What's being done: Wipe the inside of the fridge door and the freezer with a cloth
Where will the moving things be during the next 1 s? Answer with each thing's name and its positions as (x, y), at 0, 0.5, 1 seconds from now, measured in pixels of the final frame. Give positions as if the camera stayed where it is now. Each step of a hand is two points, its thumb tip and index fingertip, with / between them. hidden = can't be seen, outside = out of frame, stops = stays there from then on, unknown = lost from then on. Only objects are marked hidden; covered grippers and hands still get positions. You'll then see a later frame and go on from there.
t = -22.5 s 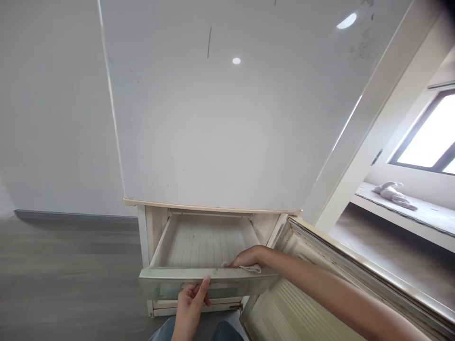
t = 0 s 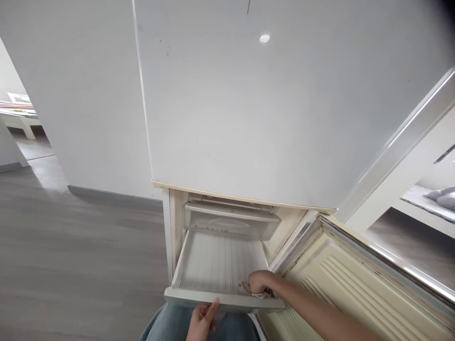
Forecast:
white cloth: hidden (191, 290) (210, 288)
left hand: (222, 298)/(217, 319) (219, 297)/(216, 318) (223, 305)/(221, 311)

